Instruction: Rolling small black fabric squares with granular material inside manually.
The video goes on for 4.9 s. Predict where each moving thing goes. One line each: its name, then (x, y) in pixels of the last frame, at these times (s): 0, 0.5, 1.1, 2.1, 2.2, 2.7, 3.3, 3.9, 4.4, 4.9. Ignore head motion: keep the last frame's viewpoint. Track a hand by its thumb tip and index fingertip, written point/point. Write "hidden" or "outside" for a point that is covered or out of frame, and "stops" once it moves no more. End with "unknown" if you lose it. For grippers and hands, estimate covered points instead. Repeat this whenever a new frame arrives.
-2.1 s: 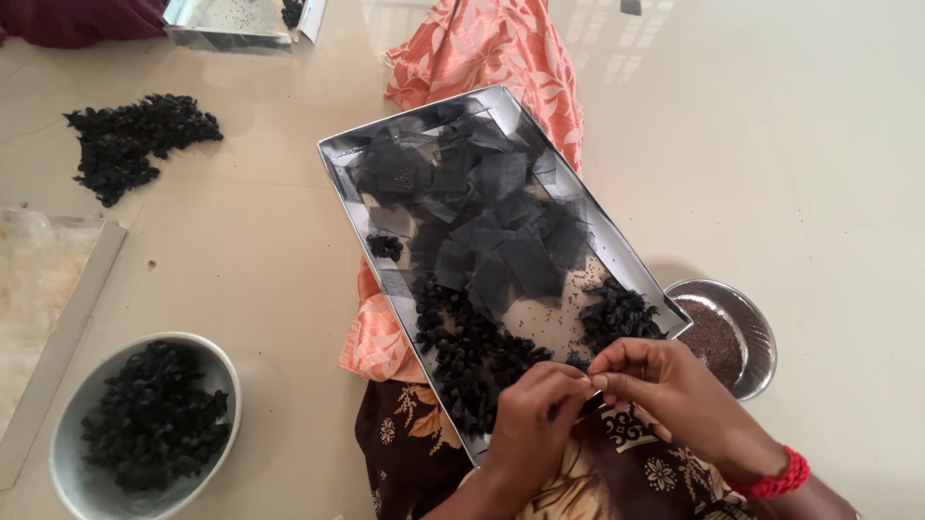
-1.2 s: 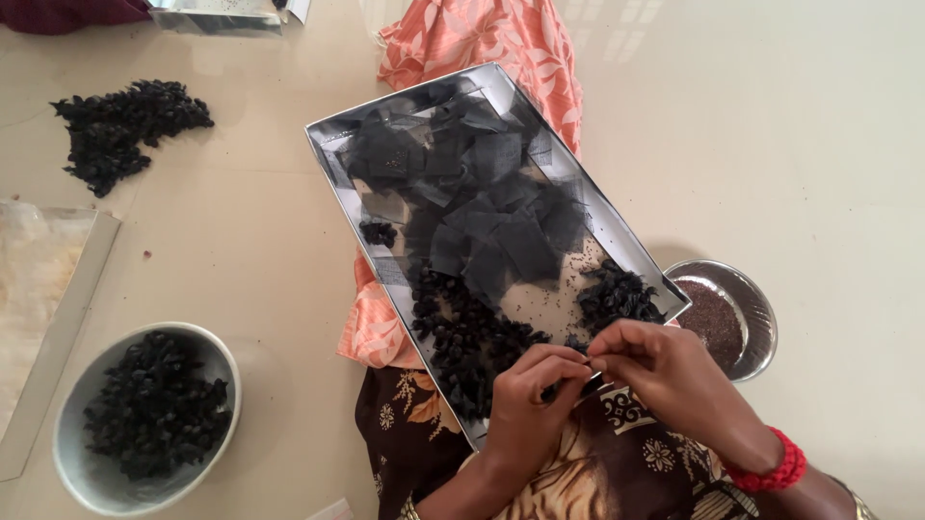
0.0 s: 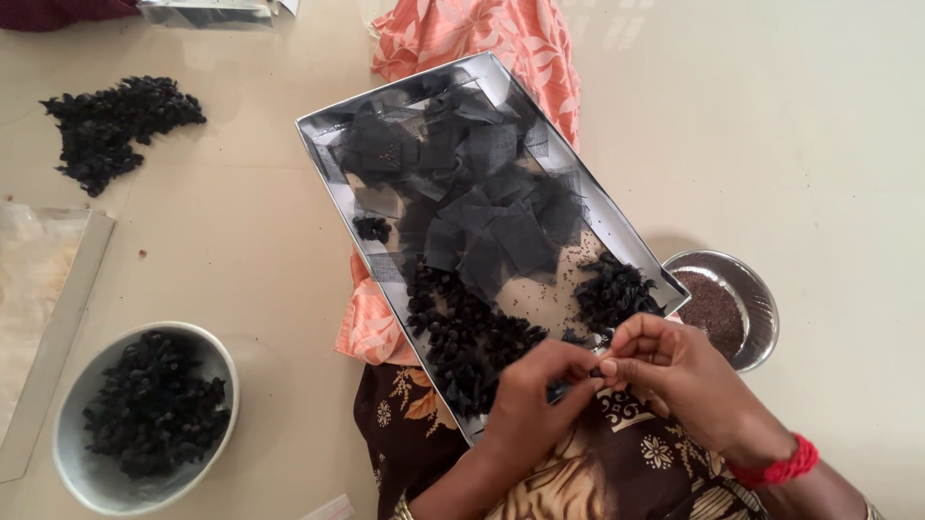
black fabric square: (597, 373) (586, 359) (582, 344) hidden hidden hidden hidden hidden hidden hidden
black fabric square: hidden hidden hidden (488, 238) (508, 243) (555, 274) (552, 303) (546, 311) (552, 338) (543, 334)
left hand: (597, 381)/(592, 366) (583, 369)/(579, 364) (584, 357)/(578, 353) (579, 356)/(580, 356) (579, 353)/(579, 355) (547, 322)/(545, 309) (527, 312)/(539, 320) (529, 317)/(536, 333) (553, 349)/(549, 355) (539, 338)/(527, 309)
right hand: (603, 366)/(613, 368) (599, 358)/(600, 356) (594, 347)/(597, 334) (508, 251)/(485, 234) (526, 236)/(514, 220) (590, 263)/(579, 260) (574, 290)/(567, 296) (594, 261)/(585, 258) (712, 252)/(708, 244) (659, 325)/(655, 304)

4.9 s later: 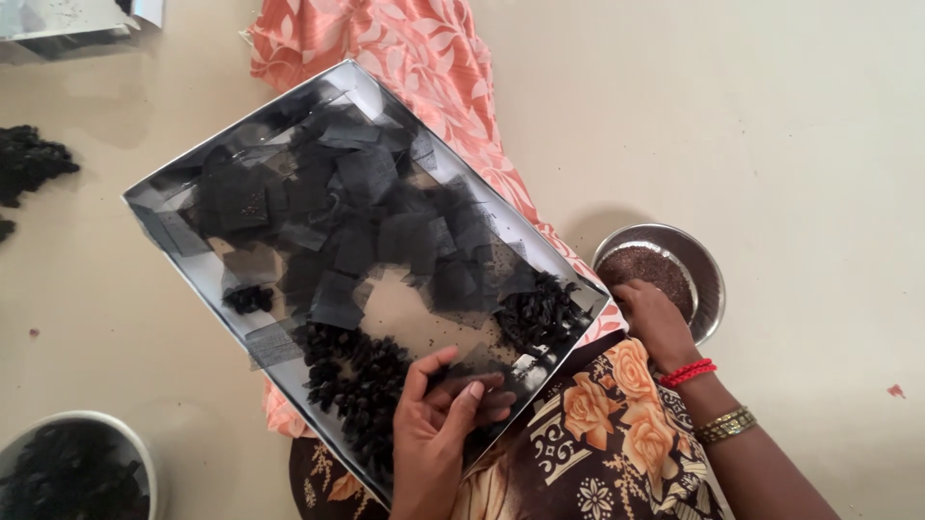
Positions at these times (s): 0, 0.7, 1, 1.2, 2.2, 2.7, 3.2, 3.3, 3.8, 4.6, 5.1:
black fabric square: (478, 377) (483, 389) (488, 382) (483, 385) (483, 397) (486, 398) (495, 391) (496, 390) (499, 389) (489, 399) (500, 388)
left hand: (473, 385)/(459, 348) (471, 388)/(479, 362) (476, 387)/(486, 368) (477, 390)/(483, 360) (479, 401)/(492, 368) (480, 400)/(492, 366) stops
right hand: (620, 311)/(613, 287) (654, 294)/(642, 290) (666, 289)/(655, 289) (653, 278)/(642, 273) (507, 382)/(489, 371) (508, 389)/(495, 377) (690, 285)/(677, 275) (678, 293)/(676, 282) (529, 399)/(515, 378) (501, 402)/(498, 386) (666, 287)/(669, 279)

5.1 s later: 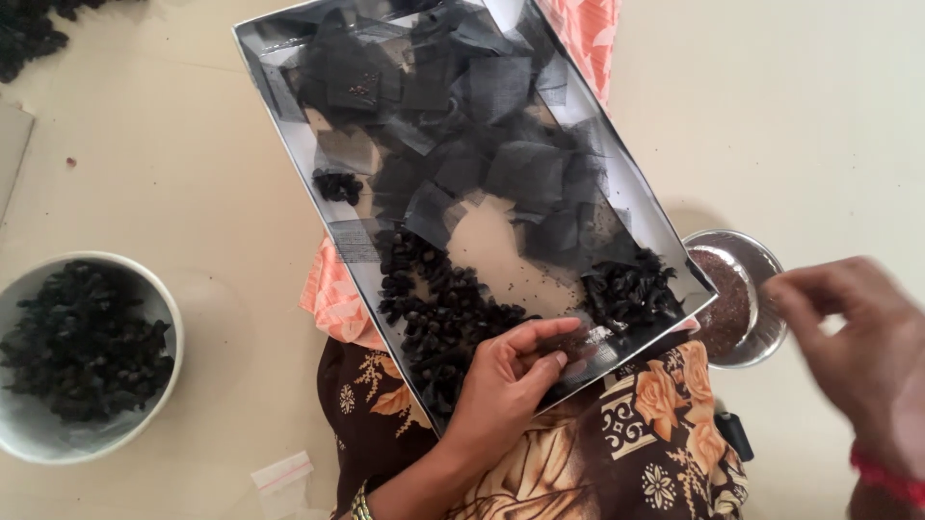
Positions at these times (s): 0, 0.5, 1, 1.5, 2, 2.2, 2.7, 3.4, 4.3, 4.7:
right hand: (771, 295)/(774, 288) (643, 392)/(618, 337) (614, 355)/(596, 345) (602, 352)/(589, 345) (607, 346)/(597, 338) (607, 350)/(593, 337) (611, 347)/(597, 334) (607, 346)/(595, 337) (605, 330)/(596, 322) (608, 332)/(597, 326)

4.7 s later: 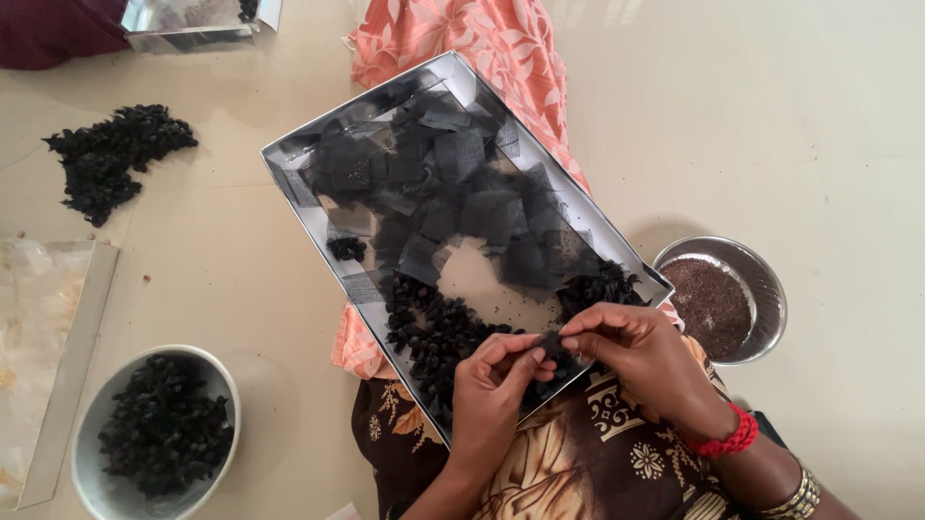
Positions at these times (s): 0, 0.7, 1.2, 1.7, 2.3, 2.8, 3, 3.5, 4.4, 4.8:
left hand: (538, 352)/(546, 340) (549, 358)/(540, 335) (545, 355)/(546, 349) (548, 356)/(546, 348) (556, 360)/(540, 360) (553, 359)/(555, 350) (554, 360)/(555, 349) (548, 359)/(554, 353) (524, 333)/(548, 326) (556, 356)/(563, 348)
right hand: (574, 339)/(565, 336) (563, 351)/(553, 339) (565, 346)/(557, 340) (568, 352)/(554, 347) (559, 367)/(544, 352) (571, 359)/(561, 348) (566, 361)/(562, 356) (570, 368)/(563, 358) (578, 344)/(567, 343) (575, 355)/(570, 345)

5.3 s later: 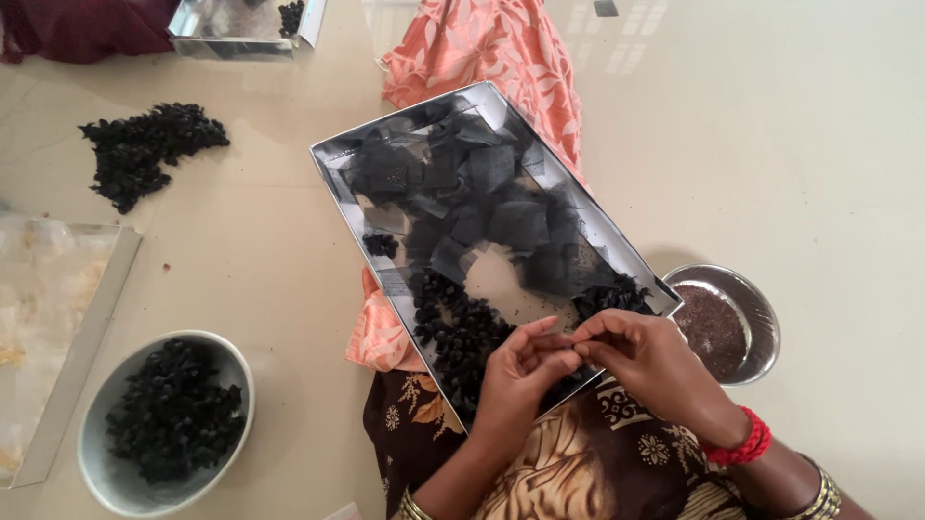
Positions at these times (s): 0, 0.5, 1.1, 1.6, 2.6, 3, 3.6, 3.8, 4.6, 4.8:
black fabric square: (572, 344) (583, 357) (583, 354) (586, 362) hidden hidden hidden hidden hidden hidden
black fabric square: hidden hidden hidden hidden (561, 271) (559, 333) (553, 360) (551, 358) (558, 360) (561, 361)
left hand: (568, 354)/(561, 322) (580, 368)/(578, 365) (569, 354)/(582, 353) (582, 373)/(577, 365) (566, 351)/(577, 348) (532, 330)/(543, 309) (549, 342)/(548, 330) (547, 347)/(549, 322) (553, 354)/(548, 322) (553, 354)/(558, 341)
right hand: (583, 350)/(575, 348) (593, 357)/(584, 355) (589, 354)/(590, 348) (590, 358)/(590, 353) (567, 273)/(571, 254) (591, 334)/(579, 322) (692, 288)/(684, 284) (703, 341)/(700, 335) (714, 349)/(708, 344) (731, 326)/(721, 321)

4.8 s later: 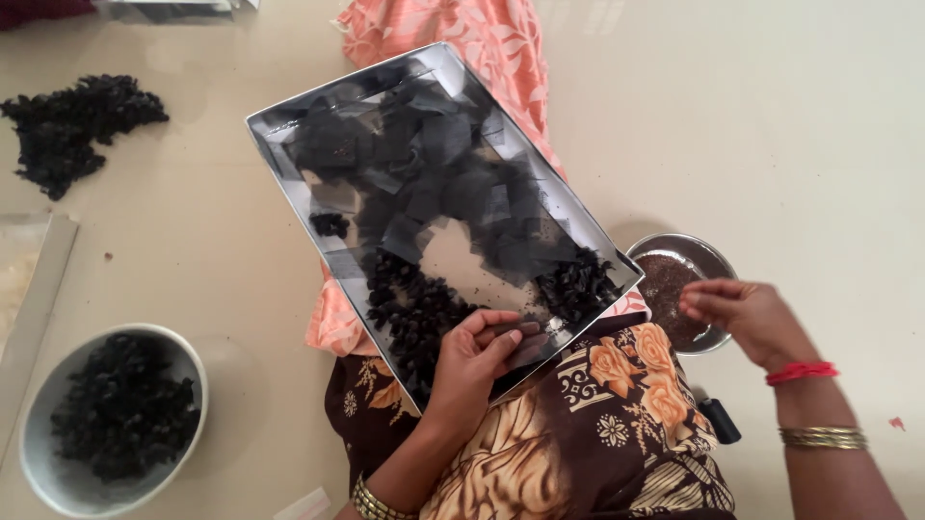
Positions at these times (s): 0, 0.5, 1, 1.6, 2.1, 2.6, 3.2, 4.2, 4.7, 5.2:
left hand: (515, 332)/(520, 318) (521, 336)/(531, 322) (515, 335)/(533, 330) (516, 335)/(534, 328) (517, 335)/(536, 328) (518, 333)/(537, 326) (518, 333)/(538, 326) (513, 332)/(529, 321) stops
right hand: (699, 296)/(690, 291) (550, 341)/(534, 333) (544, 334)/(534, 336) (548, 343)/(532, 329) (548, 340)/(533, 328) (550, 340)/(535, 327) (561, 337)/(542, 320) (549, 333)/(542, 324) stops

